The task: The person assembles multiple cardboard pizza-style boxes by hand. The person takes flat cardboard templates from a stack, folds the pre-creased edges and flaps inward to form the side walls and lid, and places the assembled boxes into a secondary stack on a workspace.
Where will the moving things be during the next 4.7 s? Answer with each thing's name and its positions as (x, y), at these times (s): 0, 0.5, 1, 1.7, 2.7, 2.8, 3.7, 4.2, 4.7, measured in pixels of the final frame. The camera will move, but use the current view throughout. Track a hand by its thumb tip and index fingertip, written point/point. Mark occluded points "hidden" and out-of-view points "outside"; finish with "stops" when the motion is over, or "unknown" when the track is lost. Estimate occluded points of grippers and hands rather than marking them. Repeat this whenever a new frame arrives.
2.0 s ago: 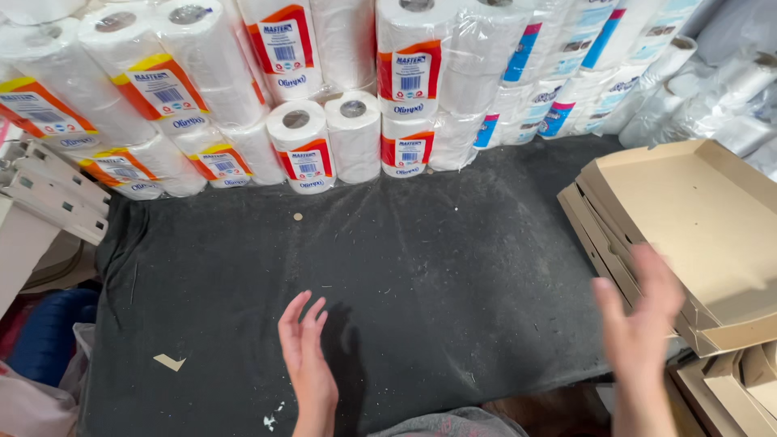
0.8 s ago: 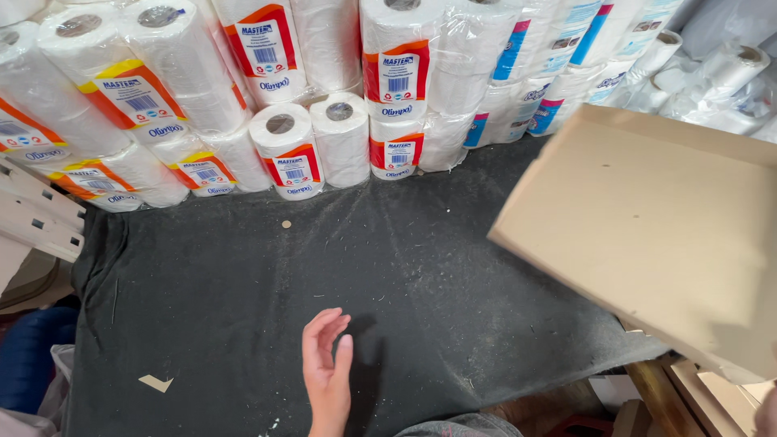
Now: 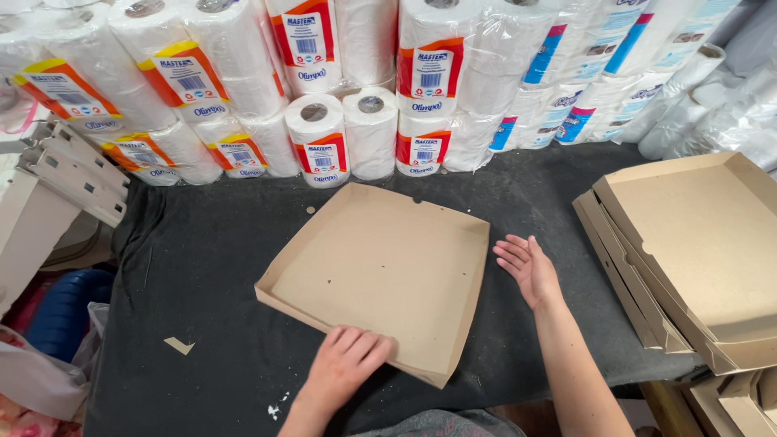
brown cardboard box tray: (379, 277) (408, 250) (408, 252) (410, 252) (394, 256) (395, 254) (397, 255) (395, 256) (413, 268)
left hand: (368, 336)/(384, 341) (446, 318)/(452, 308) (439, 319)/(452, 313) (418, 305)/(428, 289) (450, 320)/(440, 326) (454, 315)/(444, 322) (455, 316)/(446, 323) (300, 276)/(313, 272) (410, 342)/(414, 341)
right hand: (531, 237)/(509, 239) (502, 304)/(503, 303) (490, 319)/(490, 316) (515, 331)/(508, 323) (501, 334)/(501, 328) (490, 333)/(491, 325) (498, 318)/(496, 317) (539, 330)/(535, 313) (526, 336)/(524, 325)

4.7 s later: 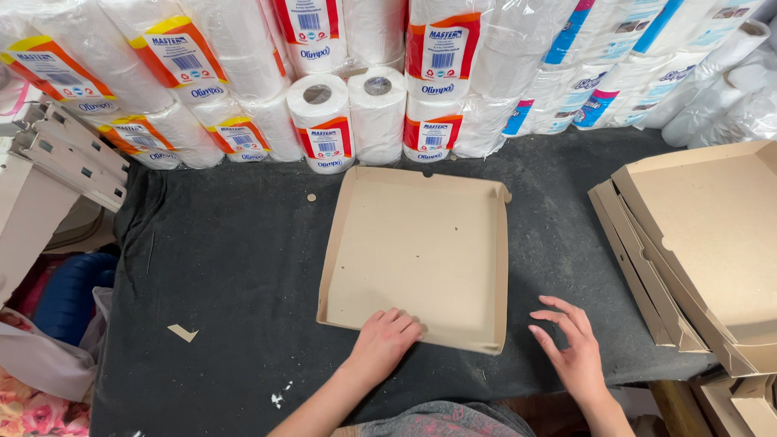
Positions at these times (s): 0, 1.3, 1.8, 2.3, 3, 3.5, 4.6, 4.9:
brown cardboard box tray: (418, 259) (418, 242) (418, 241) (414, 261) (417, 257) (427, 257) (205, 286) (211, 286)
left hand: (414, 332)/(418, 332) (442, 310)/(440, 315) (325, 279)/(340, 274) (445, 347)/(439, 345) (472, 332)/(462, 337) (418, 343)/(432, 314) (138, 402)/(152, 352) (143, 387)/(170, 352)
right hand: (533, 331)/(532, 319) (526, 313)/(526, 311) (544, 323)/(541, 303) (522, 347)/(525, 338) (513, 334)/(512, 334) (558, 329)/(557, 329) (512, 272)/(518, 242) (521, 275)/(525, 247)

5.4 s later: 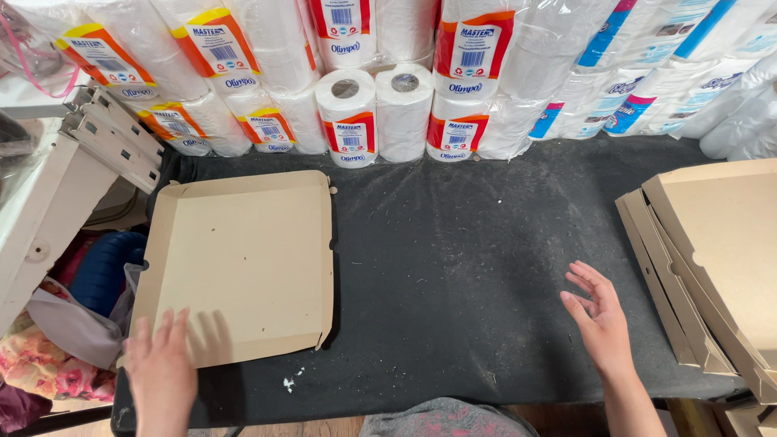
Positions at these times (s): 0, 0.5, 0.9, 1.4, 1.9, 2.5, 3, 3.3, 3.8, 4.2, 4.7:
brown cardboard box tray: (733, 257) (733, 257) outside outside (522, 281) (451, 283) (462, 250) (462, 246) (458, 247) (461, 247) (459, 257)
left hand: (168, 362)/(187, 307) (311, 317)/(314, 276) (317, 312)/(313, 278) (335, 313)/(329, 282) (370, 282)/(344, 243) (407, 345)/(414, 347) (469, 328)/(470, 330) (477, 319)/(475, 322) (479, 320)/(474, 323) (442, 303)/(449, 294) (391, 308)/(401, 300)
right hand: (565, 294)/(570, 266) (622, 283)/(637, 252) (701, 278)/(708, 274) outside (560, 358)/(558, 351) (549, 304)/(538, 293) (549, 345)/(556, 336) (533, 337)/(537, 324) (531, 331)/(530, 329) (564, 344)/(554, 336) (572, 342)/(578, 321)

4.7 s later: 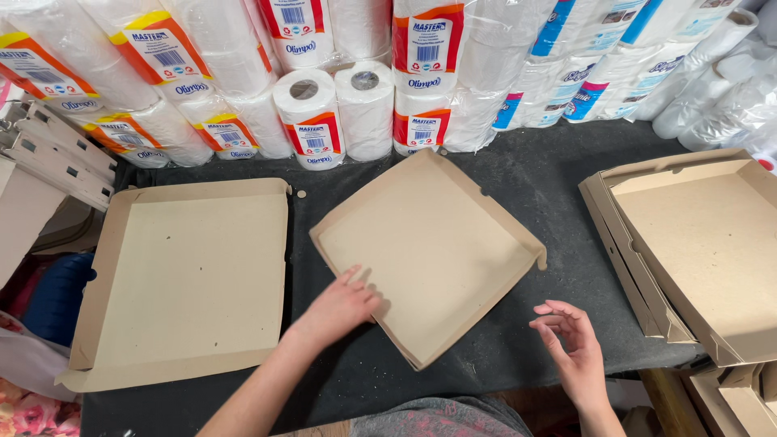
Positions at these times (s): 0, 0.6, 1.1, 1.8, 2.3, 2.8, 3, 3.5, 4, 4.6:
left hand: (368, 309)/(377, 301) (457, 314)/(446, 318) (454, 312)/(448, 318) (326, 265)/(335, 259) (431, 328)/(420, 325) (448, 321)/(437, 321) (449, 322)/(435, 321) (403, 297)/(411, 287) (383, 315)/(384, 310) (465, 340)/(452, 337)
right hand: (543, 327)/(547, 306) (514, 327)/(506, 317) (507, 318)/(502, 317) (531, 317)/(530, 302) (529, 325)/(532, 311) (505, 324)/(507, 319) (504, 322)/(504, 321) (538, 336)/(532, 324) (554, 321)/(557, 308) (511, 335)/(517, 333)

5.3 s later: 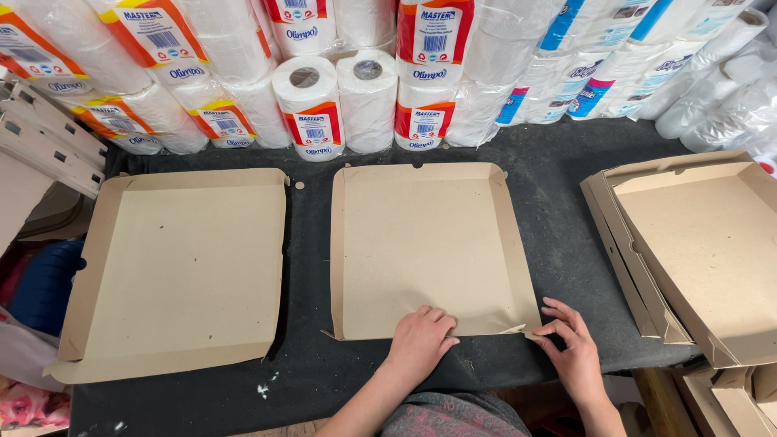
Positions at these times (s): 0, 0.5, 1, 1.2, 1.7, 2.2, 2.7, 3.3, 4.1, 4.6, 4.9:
brown cardboard box tray: (427, 251) (417, 261) (285, 241) (237, 251) (193, 272) (172, 275) (170, 282) stops
brown cardboard box tray: (708, 248) (708, 248) (708, 248) (708, 248) (708, 248) (708, 248) (708, 248) (720, 261) (559, 285) (442, 307) (410, 290)
left hand: (456, 340)/(448, 331) (349, 312)/(374, 292) (185, 369)/(127, 391) (180, 419)/outside (201, 379)/(180, 375) (175, 371)/(147, 382) (201, 367)/(137, 395) (329, 334)/(304, 309) (341, 311)/(307, 287) (330, 311)/(336, 312) (369, 329)/(372, 332)
right hand: (537, 337)/(538, 337) (571, 295)/(548, 274) (399, 294)/(394, 260) (342, 297)/(342, 264) (280, 314)/(278, 279) (370, 311)/(353, 291) (579, 285)/(580, 263) (665, 275)/(673, 290) (568, 344)/(578, 347) (503, 354)/(503, 349) (525, 302)/(516, 285)

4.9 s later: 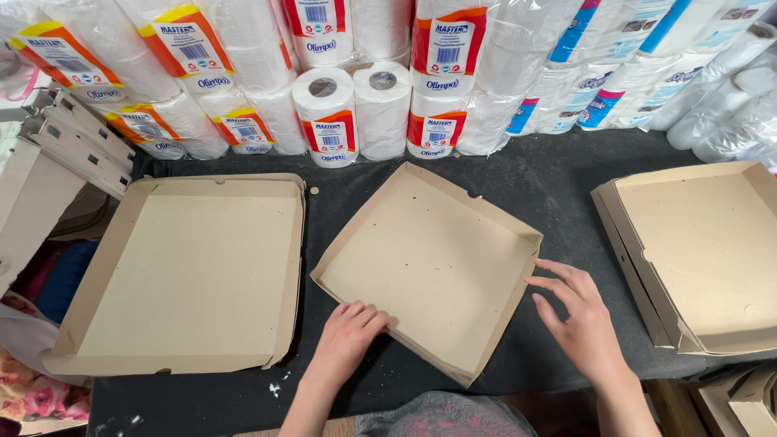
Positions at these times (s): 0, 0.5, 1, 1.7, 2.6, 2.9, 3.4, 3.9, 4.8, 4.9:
brown cardboard box tray: (427, 268) (445, 240) (446, 241) (458, 250) (425, 248) (422, 251) (437, 251) (437, 250) (441, 242) (440, 241)
left hand: (381, 324)/(384, 327) (437, 315)/(440, 322) (441, 318)/(444, 325) (375, 303)/(377, 298) (474, 326)/(464, 328) (472, 327)/(463, 330) (325, 261)/(351, 251) (418, 331)/(412, 324) (457, 320)/(448, 322) (457, 319)/(448, 322)
right hand: (535, 299)/(526, 282) (527, 338)/(528, 329) (524, 330)/(522, 329) (557, 331)/(578, 301) (509, 333)/(509, 328) (509, 333)/(506, 331) (543, 322)/(541, 318) (557, 327)/(553, 321) (526, 318)/(529, 316) (524, 318)/(523, 316)

